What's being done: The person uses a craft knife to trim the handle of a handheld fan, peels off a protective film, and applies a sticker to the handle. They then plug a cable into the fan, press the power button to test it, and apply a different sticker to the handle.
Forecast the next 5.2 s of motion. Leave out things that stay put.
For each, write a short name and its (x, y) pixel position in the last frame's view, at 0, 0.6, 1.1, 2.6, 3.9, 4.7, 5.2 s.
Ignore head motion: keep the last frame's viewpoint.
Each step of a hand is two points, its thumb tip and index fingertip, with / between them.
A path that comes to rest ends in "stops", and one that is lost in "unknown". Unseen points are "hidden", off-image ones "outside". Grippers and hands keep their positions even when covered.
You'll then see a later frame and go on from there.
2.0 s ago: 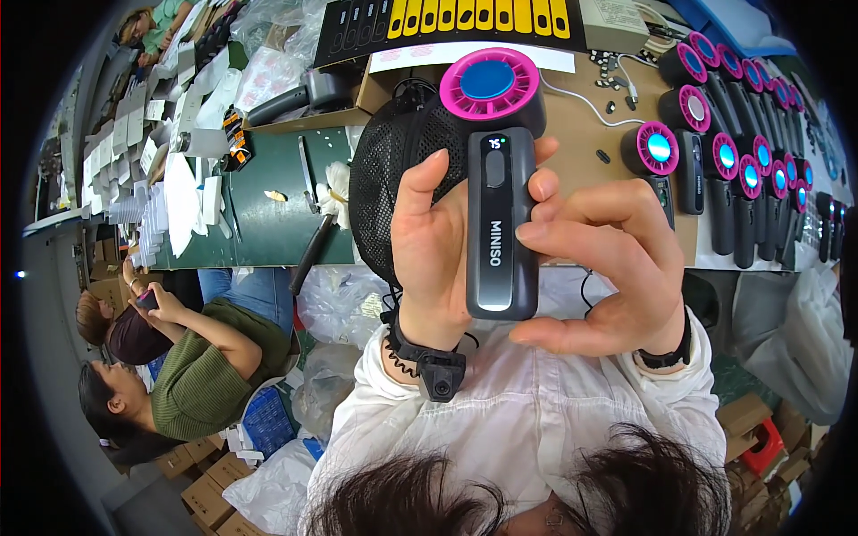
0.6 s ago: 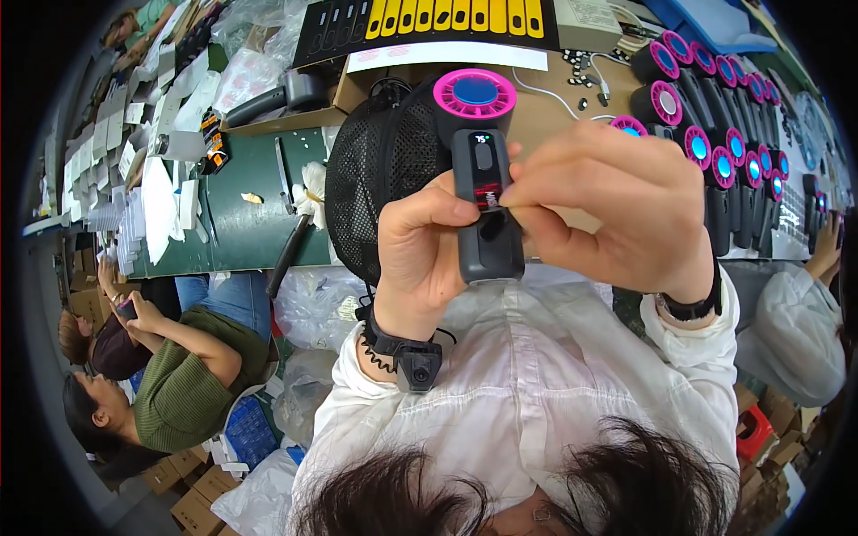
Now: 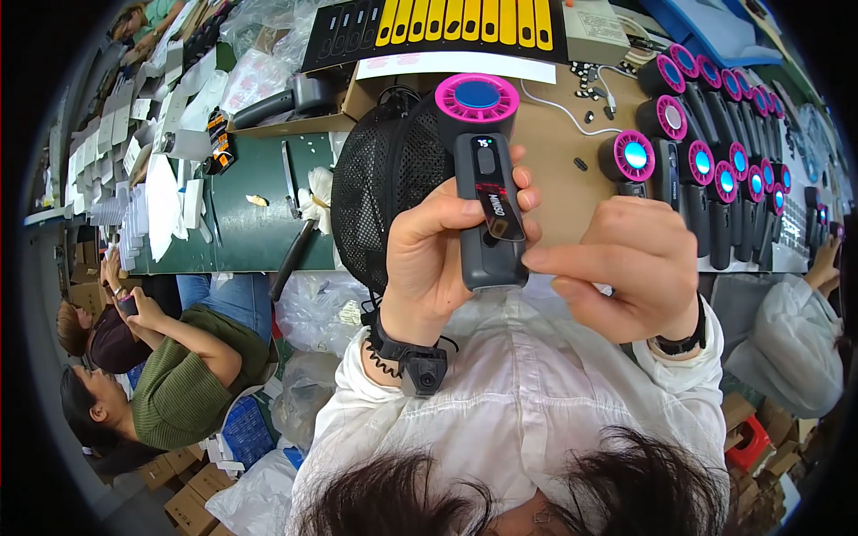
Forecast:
black handheld fan with pink head: (483, 163) (480, 166) (484, 157) (456, 152) (445, 151) (454, 158) (450, 162)
black MINISO sticker: (493, 190) (500, 207) (504, 197) (500, 186) (482, 195) (486, 221) (482, 225)
left hand: (474, 210)/(517, 147) (485, 227)/(513, 151) (494, 224)/(516, 144) (498, 211)/(483, 140) (471, 230)/(477, 137) (432, 250)/(487, 126) (421, 253)/(486, 130)
right hand: (566, 264)/(542, 250) (553, 258)/(518, 243) (564, 261)/(542, 242) (539, 242)/(539, 218) (556, 211)/(557, 190) (535, 293)/(529, 290) (536, 294)/(526, 292)

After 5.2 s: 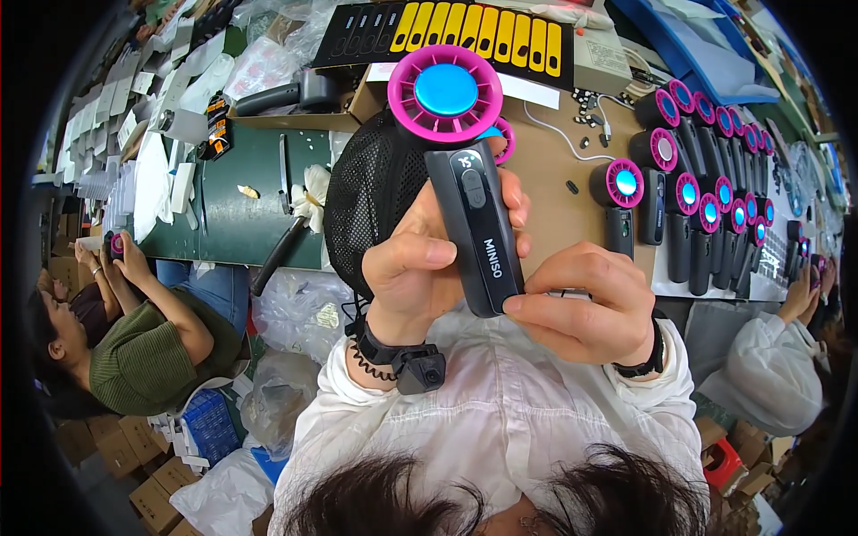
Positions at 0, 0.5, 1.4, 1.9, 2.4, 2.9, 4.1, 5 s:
black handheld fan with pink head: (461, 172) (463, 178) (464, 174) (460, 171) (470, 177) (479, 176) (485, 175) (487, 179)
left hand: (427, 256)/(495, 145) (474, 220)/(502, 149) (486, 207)/(507, 152) (465, 180)/(501, 150) (458, 190)/(506, 155) (448, 175)/(516, 150) (450, 176)/(518, 154) (449, 180)/(527, 159)
right hand: (527, 305)/(521, 302) (524, 312)/(516, 310) (519, 310)/(503, 307) (511, 304)/(497, 296) (509, 302)/(504, 297) (515, 305)/(510, 303) (527, 311)/(494, 302) (514, 329)/(498, 294)

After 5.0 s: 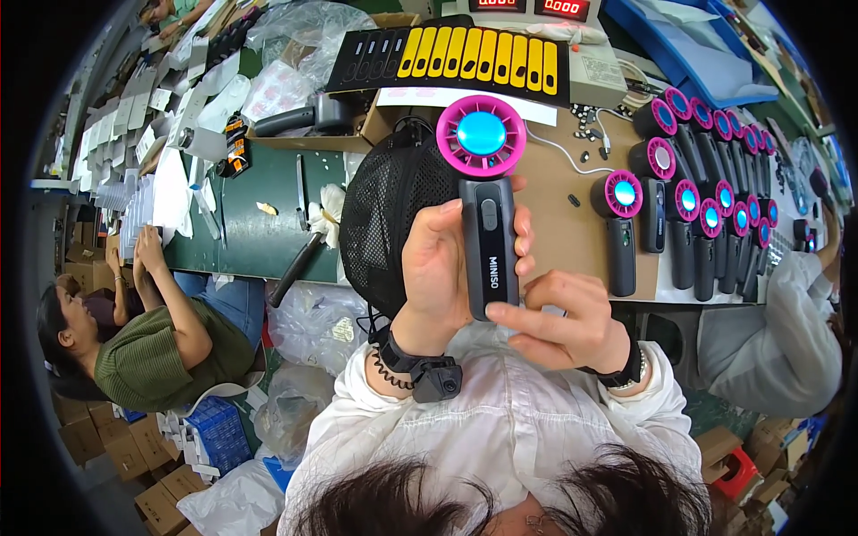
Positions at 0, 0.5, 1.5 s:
black handheld fan with pink head: (487, 197) (496, 212) (519, 244)
black MINISO sticker: (492, 251) (496, 269) (512, 307)
left hand: (452, 199)/(523, 177) (477, 213)/(513, 214) (482, 234)/(529, 211)
right hand: (517, 336)/(500, 303) (526, 280)/(517, 224) (541, 249)/(553, 115)

